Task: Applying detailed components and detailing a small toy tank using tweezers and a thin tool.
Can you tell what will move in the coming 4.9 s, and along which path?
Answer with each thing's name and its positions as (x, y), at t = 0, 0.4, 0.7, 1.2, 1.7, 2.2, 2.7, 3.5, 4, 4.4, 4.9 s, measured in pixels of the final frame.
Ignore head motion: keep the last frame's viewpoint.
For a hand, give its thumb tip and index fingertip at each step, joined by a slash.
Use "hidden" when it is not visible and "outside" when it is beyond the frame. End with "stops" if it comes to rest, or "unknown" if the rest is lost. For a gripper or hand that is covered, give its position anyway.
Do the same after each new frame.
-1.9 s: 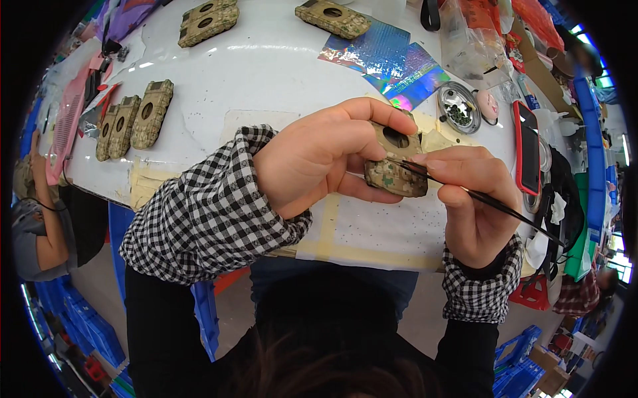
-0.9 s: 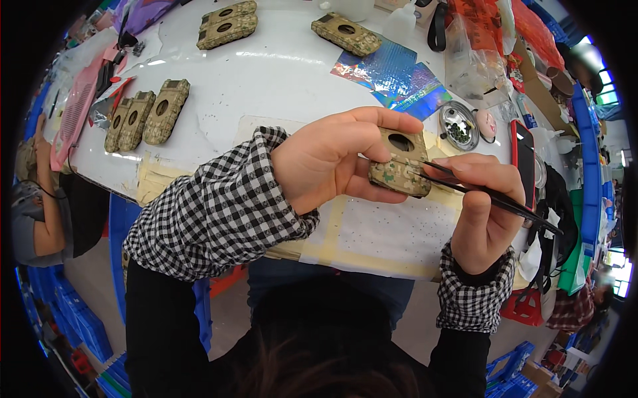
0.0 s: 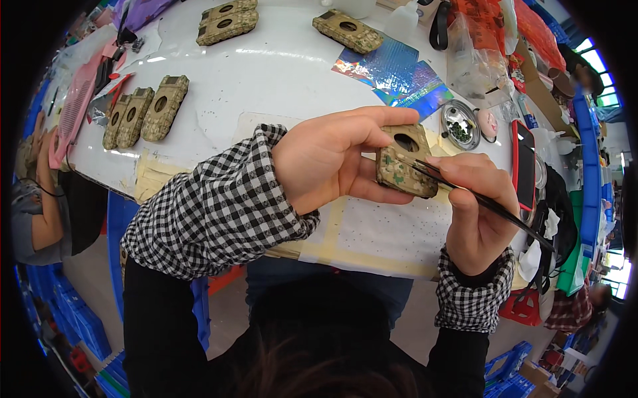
camouflage toy tank hull: (406, 161) (407, 161) (406, 160) (405, 160) (405, 160) (405, 160) (402, 155) (396, 129) (396, 143) (402, 161) (406, 167)
black tweezers: hidden hidden (480, 199) (480, 199) (480, 198) (498, 190) (521, 197) (496, 197) (489, 200) (524, 210) (496, 199)
thin needle applicator with wooden handle: hidden hidden hidden hidden hidden hidden (468, 173) (468, 173) (466, 169) (490, 187) (460, 178)

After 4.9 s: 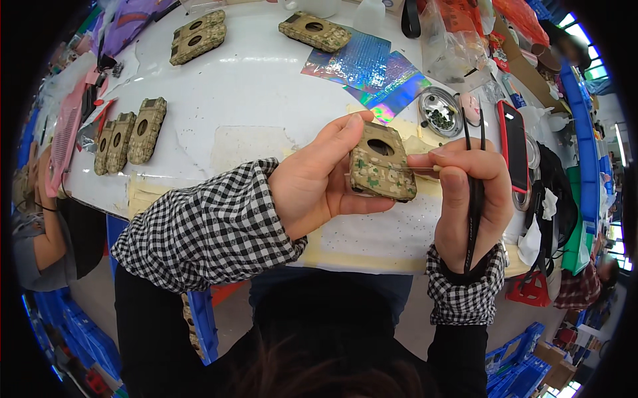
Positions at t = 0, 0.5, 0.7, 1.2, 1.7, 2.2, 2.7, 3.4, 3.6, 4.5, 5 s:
black tweezers: (476, 187) (482, 186) (513, 192) (489, 200) (473, 229) (468, 228) (467, 228) (472, 231) (472, 250) (444, 267) (441, 267)
thin needle applicator with wooden handle: (435, 168) (443, 168) (487, 165) (448, 161) stops
right hand: (437, 166)/(443, 159) (455, 164)/(453, 156) (494, 161)/(490, 154) (475, 176)/(489, 146) (461, 219)/(454, 208) (454, 216)/(447, 208) (453, 215)/(446, 207) (459, 219)/(452, 209) (454, 247)/(457, 216) (397, 258)/(412, 214) (393, 253)/(408, 213)

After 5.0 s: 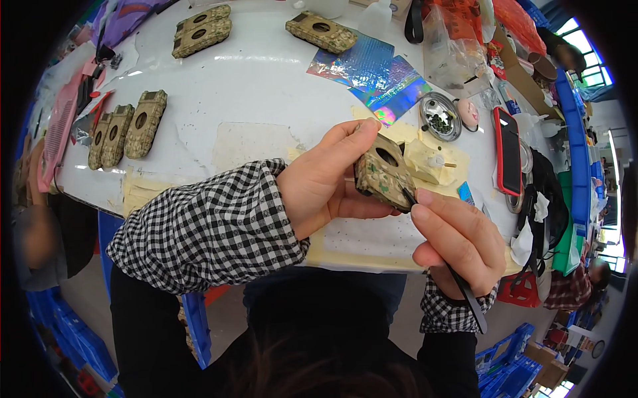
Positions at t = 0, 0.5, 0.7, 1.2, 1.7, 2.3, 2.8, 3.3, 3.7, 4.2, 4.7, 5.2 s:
black tweezers: (448, 264) (446, 264) (446, 264) (446, 262) (449, 262) hidden hidden (452, 258) (483, 227) (459, 255) (456, 256) (454, 256)

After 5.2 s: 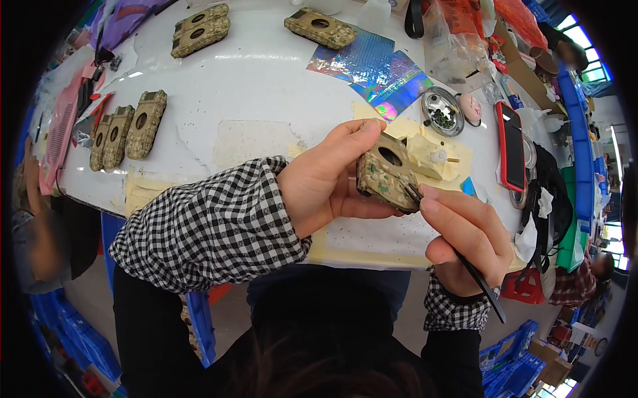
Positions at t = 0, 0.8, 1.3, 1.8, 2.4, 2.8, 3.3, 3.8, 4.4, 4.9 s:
black tweezers: (458, 253) (446, 263) (447, 262) (448, 262) (461, 252) (470, 232) (481, 225) (474, 232) (454, 237) (461, 235)
left hand: (372, 117)/(392, 132) (374, 116)/(392, 131) (374, 118)/(392, 132) (373, 117)/(391, 132) (374, 118)/(393, 131) (375, 119)/(392, 128) (378, 121)/(395, 130) (381, 130)/(389, 115) (379, 185)/(381, 109) (377, 186)/(384, 108)
right hand: (420, 263)/(426, 203) (402, 258)/(419, 211) (401, 258)/(419, 211) (402, 257)/(419, 208) (415, 255)/(431, 203) (435, 245)/(442, 194) (454, 228)/(443, 195) (426, 240)/(435, 195) (403, 238)/(415, 194) (415, 243)/(427, 195)

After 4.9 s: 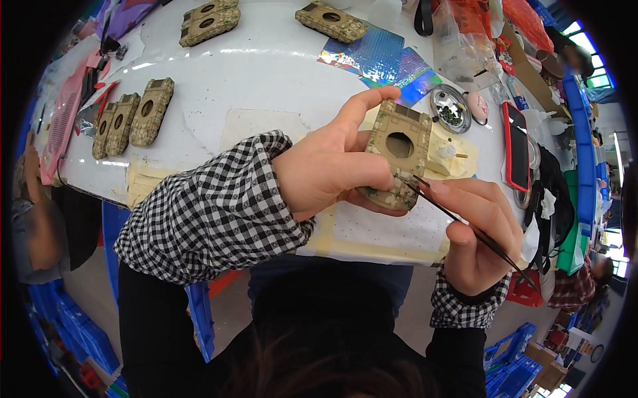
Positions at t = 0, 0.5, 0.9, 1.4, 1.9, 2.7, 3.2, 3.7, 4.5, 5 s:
camouflage toy tank hull: (397, 155) (396, 155) (396, 155) (396, 154) (396, 153) (402, 156) (400, 156) (400, 156) (401, 158) (411, 156)
black tweezers: (472, 228) (466, 236) (462, 238) (457, 239) (456, 243) (477, 235) (470, 240) (462, 245) (483, 225) (497, 224)
left hand: (388, 178)/(395, 101) (390, 180)/(393, 102) (391, 179)/(394, 100) (387, 175)/(392, 101) (386, 181)/(390, 99) (396, 183)/(392, 95) (386, 187)/(394, 96) (386, 185)/(394, 97) (385, 188)/(396, 92) (392, 129)/(397, 99)

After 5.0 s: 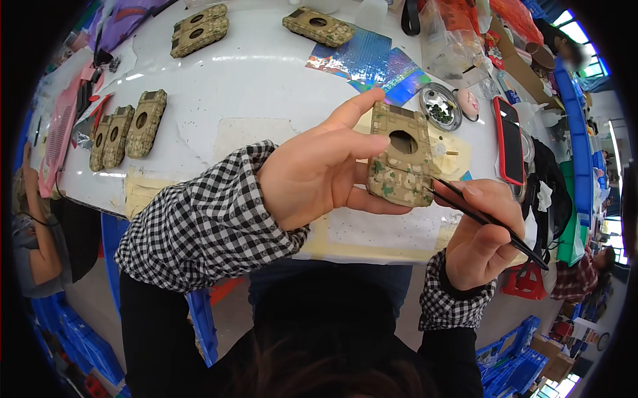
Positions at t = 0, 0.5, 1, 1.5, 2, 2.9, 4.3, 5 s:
left hand: (379, 132)/(386, 101) (382, 108)/(391, 113) (375, 106)/(389, 112) (381, 112)/(386, 116) (375, 106)/(389, 113) stops
right hand: (499, 244)/(464, 186) (488, 239)/(457, 190) (467, 224)/(446, 186) (458, 225)/(443, 184) unknown

